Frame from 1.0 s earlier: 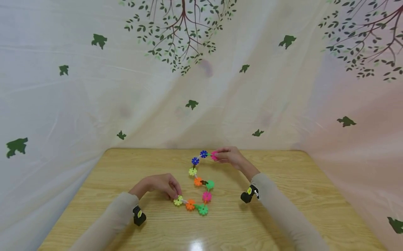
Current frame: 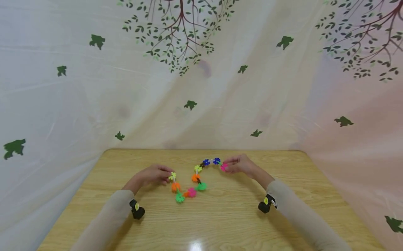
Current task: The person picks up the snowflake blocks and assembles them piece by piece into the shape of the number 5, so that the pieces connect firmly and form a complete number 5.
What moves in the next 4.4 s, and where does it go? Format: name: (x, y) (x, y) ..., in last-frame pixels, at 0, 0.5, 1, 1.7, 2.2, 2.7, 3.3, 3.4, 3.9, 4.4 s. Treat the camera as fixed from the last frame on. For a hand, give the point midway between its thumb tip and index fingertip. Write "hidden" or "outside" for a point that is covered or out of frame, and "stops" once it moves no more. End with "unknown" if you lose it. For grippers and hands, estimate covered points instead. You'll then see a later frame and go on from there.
colorful snowflake block number 5: (196, 178) (197, 177) (197, 175) (197, 176) (196, 176) (196, 176) (197, 176) (198, 176) (201, 177) (204, 177)
left hand: (173, 174) (176, 167) (177, 163) (176, 161) (168, 169) (168, 178) (171, 180) (172, 179) (176, 171) (184, 164)
right hand: (225, 166) (228, 175) (227, 184) (228, 187) (229, 169) (219, 167) (218, 169) (218, 170) (223, 177) (226, 188)

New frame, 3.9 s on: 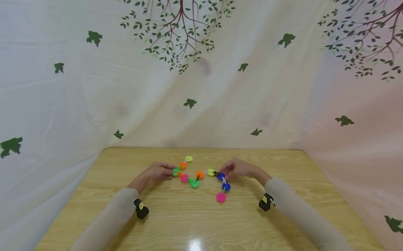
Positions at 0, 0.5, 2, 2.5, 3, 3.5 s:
left hand: (176, 170) (183, 162) (186, 161) stops
right hand: (223, 176) (225, 187) (220, 195) (218, 198) stops

